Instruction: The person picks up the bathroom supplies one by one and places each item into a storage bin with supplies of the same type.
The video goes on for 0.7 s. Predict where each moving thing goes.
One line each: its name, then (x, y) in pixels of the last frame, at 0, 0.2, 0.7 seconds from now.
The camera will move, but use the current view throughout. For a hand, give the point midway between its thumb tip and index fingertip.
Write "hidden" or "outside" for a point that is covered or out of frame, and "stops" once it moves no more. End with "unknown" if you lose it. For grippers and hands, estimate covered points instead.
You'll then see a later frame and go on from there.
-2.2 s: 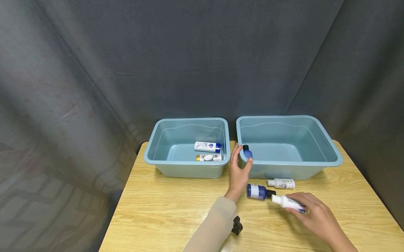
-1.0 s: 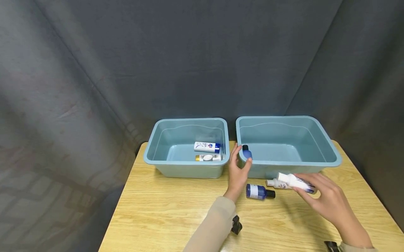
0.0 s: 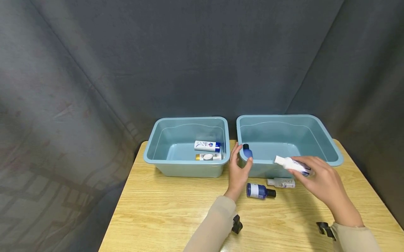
white bottle with dark blue label: (293, 165) (291, 162) (289, 155)
right hand: (296, 168) (295, 165) (292, 157)

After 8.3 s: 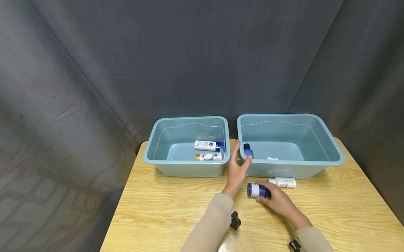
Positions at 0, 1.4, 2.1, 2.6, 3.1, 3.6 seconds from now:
dark blue bottle with white label and black cap: (261, 191) (267, 188) (273, 184) (280, 179) (283, 175) (285, 167)
right hand: (260, 192) (269, 191) (275, 187) (280, 180) (286, 178) (288, 170)

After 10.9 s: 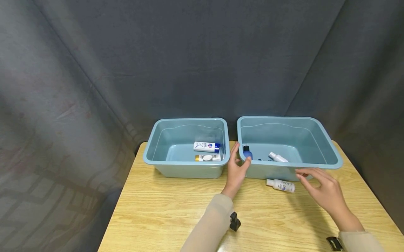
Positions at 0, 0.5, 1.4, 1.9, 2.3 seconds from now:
right hand: (303, 177) (300, 184) (294, 189) (293, 187) (290, 186)

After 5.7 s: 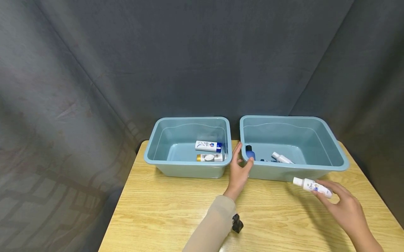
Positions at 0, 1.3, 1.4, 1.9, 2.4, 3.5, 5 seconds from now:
white bottle with purple floral print: (312, 187) (326, 173) (326, 172) (323, 165) (319, 159) (319, 151) (306, 151)
right hand: (320, 189) (338, 177) (337, 176) (333, 169) (329, 161) (329, 151) (312, 152)

